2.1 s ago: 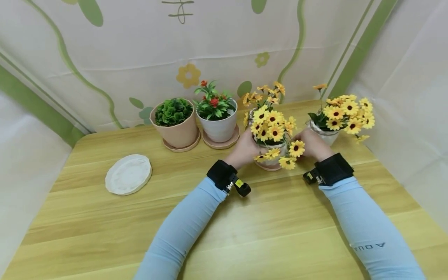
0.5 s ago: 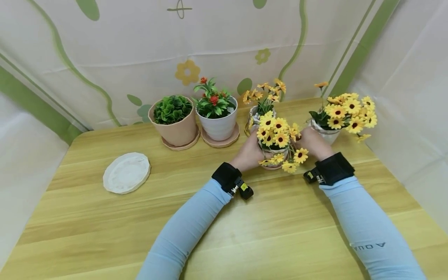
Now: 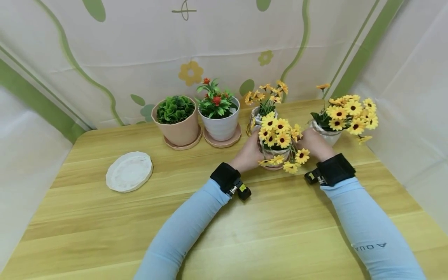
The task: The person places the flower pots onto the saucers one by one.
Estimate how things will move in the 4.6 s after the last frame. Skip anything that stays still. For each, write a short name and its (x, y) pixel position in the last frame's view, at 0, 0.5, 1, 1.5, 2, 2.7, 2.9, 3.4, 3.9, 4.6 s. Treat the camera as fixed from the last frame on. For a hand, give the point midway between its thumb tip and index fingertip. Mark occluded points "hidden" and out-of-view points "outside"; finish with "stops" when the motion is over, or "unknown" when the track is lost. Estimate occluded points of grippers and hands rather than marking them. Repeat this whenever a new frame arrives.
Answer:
white saucer: (130, 172) (130, 172) (130, 172) (130, 172) (133, 171) (151, 161) (166, 157) (194, 157) (198, 161) (201, 167)
left hand: (270, 140) (211, 149) (95, 153) (100, 173) (109, 175) (128, 162) (143, 156) (173, 153) (178, 158) (182, 164)

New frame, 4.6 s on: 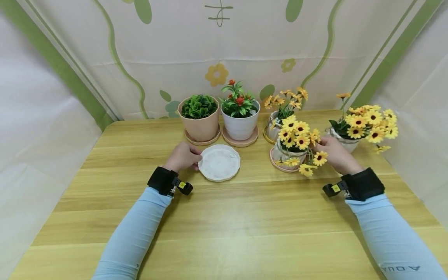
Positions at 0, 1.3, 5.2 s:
right hand: (312, 143) (325, 143) unknown

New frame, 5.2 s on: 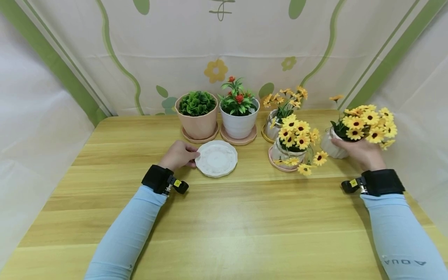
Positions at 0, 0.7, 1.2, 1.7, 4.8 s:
white ribbed pot of yellow daisies with a tall stem: hidden (369, 121) (380, 86) (352, 69) hidden

